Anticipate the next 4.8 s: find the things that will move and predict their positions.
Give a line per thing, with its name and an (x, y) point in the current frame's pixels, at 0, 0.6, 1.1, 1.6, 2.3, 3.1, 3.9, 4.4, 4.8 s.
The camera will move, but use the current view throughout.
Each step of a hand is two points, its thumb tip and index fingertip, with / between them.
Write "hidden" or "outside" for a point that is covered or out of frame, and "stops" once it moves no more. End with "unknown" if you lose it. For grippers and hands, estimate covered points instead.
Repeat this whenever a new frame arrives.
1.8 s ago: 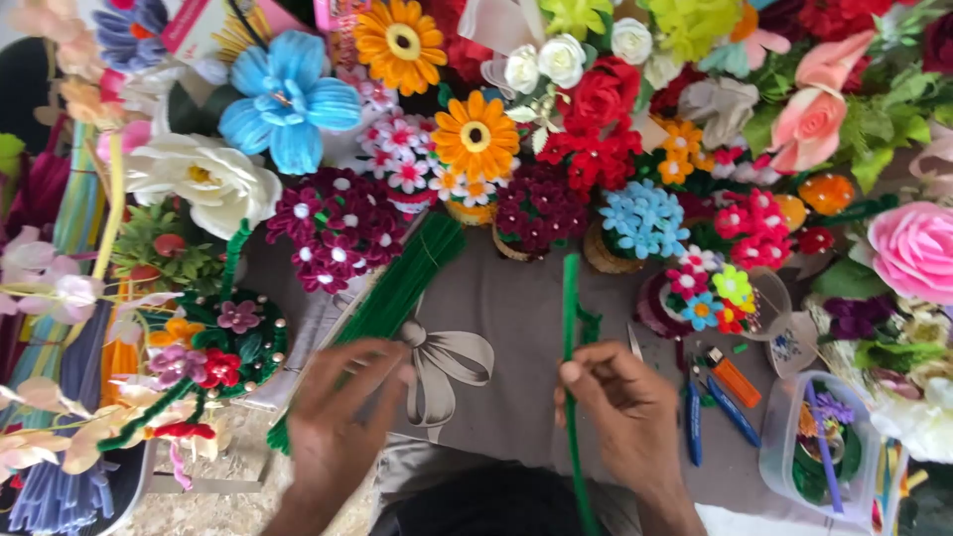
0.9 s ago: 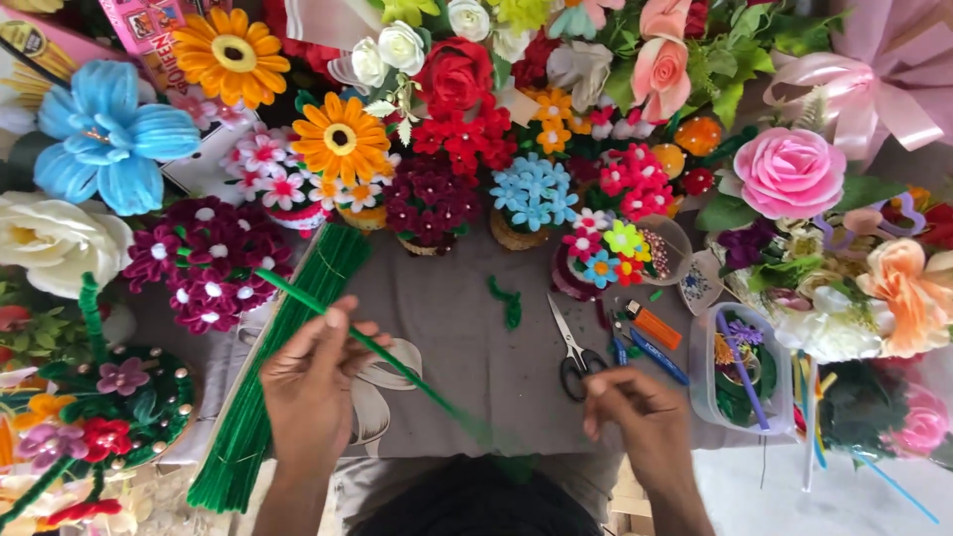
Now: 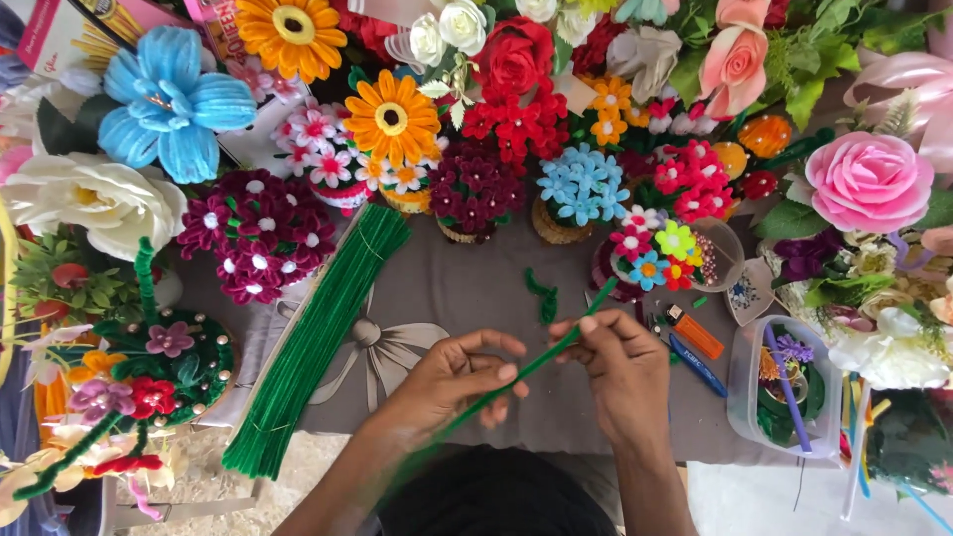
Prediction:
green pipe cleaner: (499, 390) (523, 324) (519, 287) (521, 279) (500, 262) (492, 267) (471, 288) (460, 294) (454, 295)
left hand: (512, 373)/(525, 355) (527, 325)/(541, 319) (533, 325)/(542, 309) (535, 313)/(542, 306) (525, 295)/(529, 284) (521, 299)/(529, 288) (499, 309)/(508, 307) (486, 317)/(497, 315) (486, 322)/(497, 316)
right hand: (585, 319)/(576, 335) (578, 332)/(576, 326) (547, 340)/(548, 332) (545, 338)/(543, 336) (531, 340)/(552, 304) (535, 336)/(556, 311) (520, 352)/(534, 337) (514, 361)/(526, 345) (510, 368)/(523, 351)

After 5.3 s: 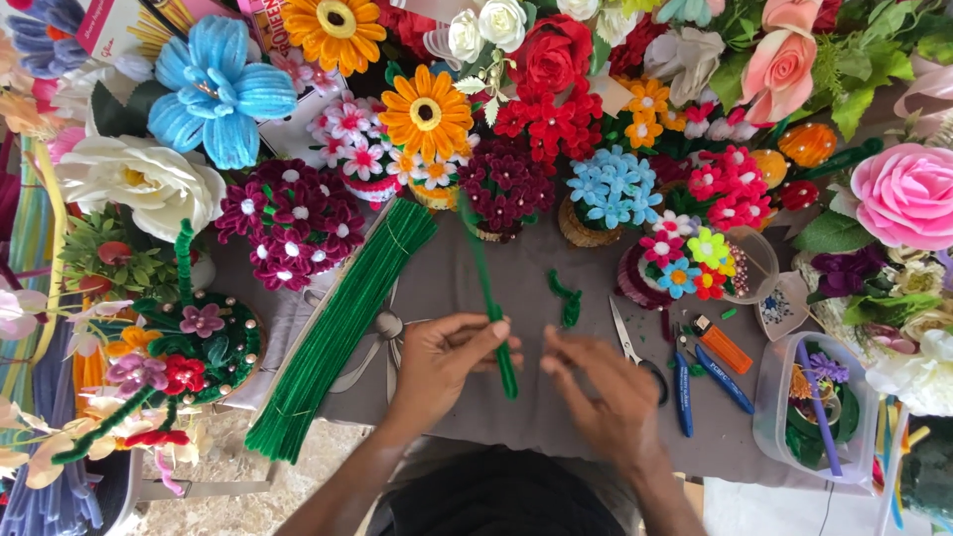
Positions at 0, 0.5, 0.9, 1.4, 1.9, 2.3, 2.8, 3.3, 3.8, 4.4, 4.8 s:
green pipe cleaner: (493, 310) (529, 343) (516, 345) (518, 323) (527, 322) (525, 324) (542, 312) (552, 298) (551, 300) (547, 302) (542, 295)
left hand: (506, 331)/(513, 324) (527, 371)/(536, 368) (522, 349)/(531, 340) (523, 313)/(521, 300) (532, 298)/(529, 293) (532, 298)/(532, 296) (529, 285)/(533, 278) (549, 273)/(546, 262) (557, 271)/(555, 267) (554, 271)/(562, 267) (552, 264)/(563, 268)
right hand: (542, 367)/(548, 338) (558, 338)/(537, 317) (540, 335)/(547, 325) (545, 326)/(541, 326) (538, 311)/(536, 313) (534, 313)/(532, 314) (549, 309)/(546, 310) (558, 301)/(560, 302) (565, 292)/(564, 293) stops

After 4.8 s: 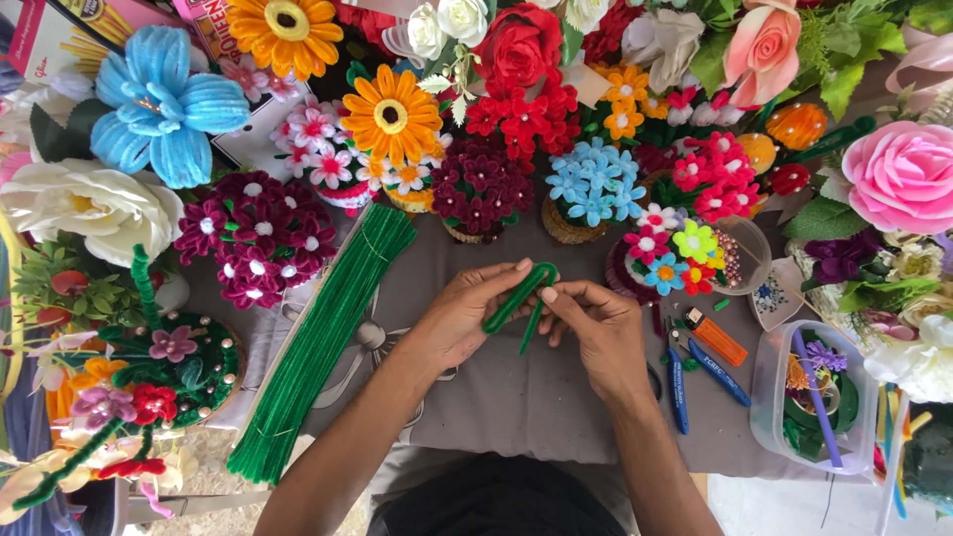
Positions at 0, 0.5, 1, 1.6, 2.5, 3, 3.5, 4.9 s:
green pipe cleaner: (526, 299) (545, 311) (547, 314) (548, 314) (547, 317) (547, 316) (546, 307) (538, 297)
left hand: (534, 267)/(545, 270) (543, 283)/(547, 274) (542, 286)/(537, 275) (541, 279)/(539, 272) (542, 280)/(539, 274) (546, 281)/(542, 272) (536, 270)/(532, 261) (537, 271)/(535, 272)
right hand: (546, 293)/(542, 297) (548, 293)/(539, 297) (556, 285)/(564, 275) (552, 288)/(560, 275) (546, 294)/(551, 283) (544, 293)/(550, 286) (537, 294)/(545, 272) (548, 292)/(547, 295)

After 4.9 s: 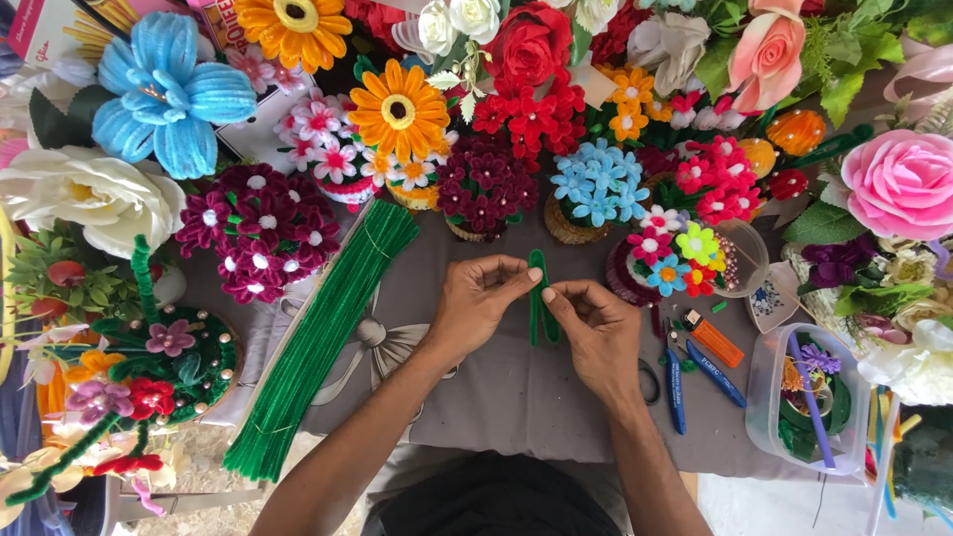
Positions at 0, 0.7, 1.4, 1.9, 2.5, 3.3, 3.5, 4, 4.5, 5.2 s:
green pipe cleaner: (541, 296) (534, 300) (543, 287) (555, 305) (542, 323) (547, 309) (544, 310) (537, 310) (534, 311) (527, 283)
left hand: (541, 271)/(538, 272) (541, 274)/(539, 272) (522, 270)/(521, 254) (559, 307)/(563, 298) (550, 291)/(554, 289) (543, 283)/(545, 279) (541, 280)/(543, 276) (539, 280)/(540, 278) (539, 278)/(542, 278) (508, 249)/(511, 241)
right hand: (551, 292)/(550, 295) (544, 295)/(542, 300) (564, 289)/(562, 285) (577, 292)/(580, 282) (549, 302)/(559, 288) (557, 284)/(555, 284) (556, 284)/(555, 283) (554, 288)/(547, 293) (548, 290)/(543, 294) (527, 316)/(527, 314)

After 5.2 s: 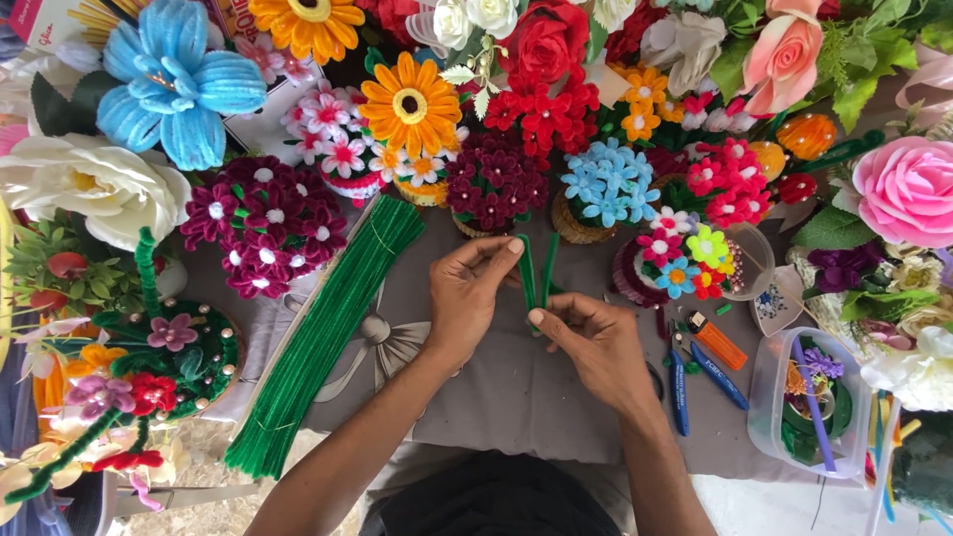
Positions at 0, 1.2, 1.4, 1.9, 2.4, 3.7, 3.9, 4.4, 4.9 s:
green pipe cleaner: (536, 283) (541, 288) (542, 293) (544, 309) (567, 357) (563, 321) (552, 306) (540, 293) (539, 293)
blue-handled cutting pliers: (695, 377) (695, 377) (695, 377) (695, 377) (695, 377) (695, 377) (718, 381) (603, 357) (594, 331)
left hand: (518, 248)/(520, 241) (547, 270)/(546, 263) (555, 271)/(557, 263) (559, 292)/(570, 288) (582, 352)/(593, 361) (582, 324)/(597, 314) (570, 309)/(582, 293) (565, 292)/(577, 269) (563, 291)/(579, 268)
right hand: (535, 317)/(535, 314) (555, 324)/(553, 308) (554, 328)/(552, 314) (606, 317)/(600, 308) (590, 350)/(585, 331) (675, 407)/(729, 375) (693, 403)/(716, 394) (599, 370)/(567, 362) (591, 345)/(560, 345)

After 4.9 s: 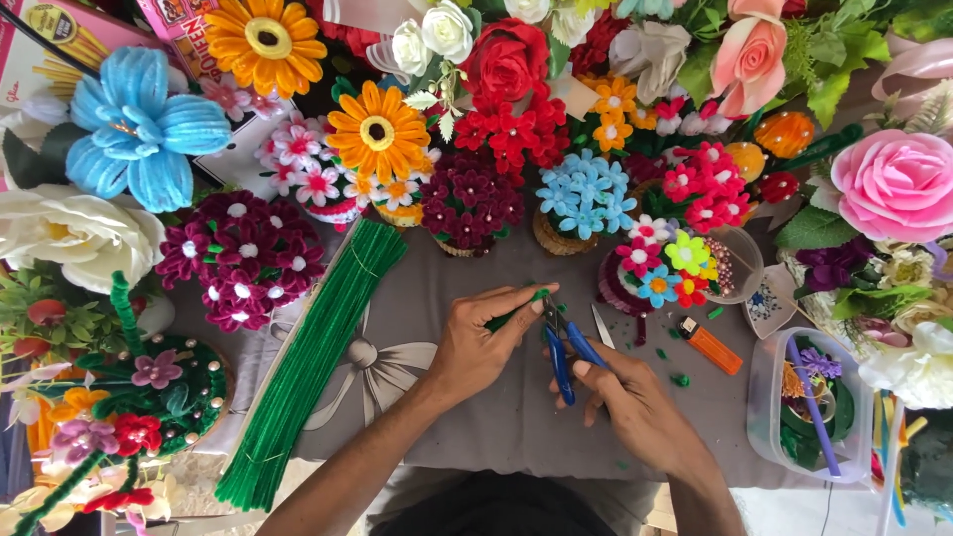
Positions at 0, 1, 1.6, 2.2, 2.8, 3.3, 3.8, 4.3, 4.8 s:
green pipe cleaner: (517, 310) (525, 313) (504, 310) (503, 313) (512, 344) (512, 369) (486, 318) (487, 328) (489, 334)
blue-handled cutting pliers: (569, 348) (580, 352) (570, 342) (560, 323) (578, 341) (560, 361) (544, 360) (537, 358) (543, 364)
short green pipe cleaner piece: hidden hidden hidden (486, 286) (444, 292) stops
left hand: (541, 307)/(556, 283) (545, 310)/(560, 291) (508, 283)/(526, 277) (476, 282)/(500, 269) (439, 311)/(404, 263) (526, 374)/(541, 366) (502, 316)/(517, 301) (507, 325)/(519, 300) (508, 329)/(521, 305)
right hand: (575, 360)/(546, 359) (579, 354)/(562, 386) (522, 374)/(534, 355) (530, 340)/(543, 324) (559, 366)/(566, 340) (549, 375)/(544, 347) (554, 360)/(529, 396) stops

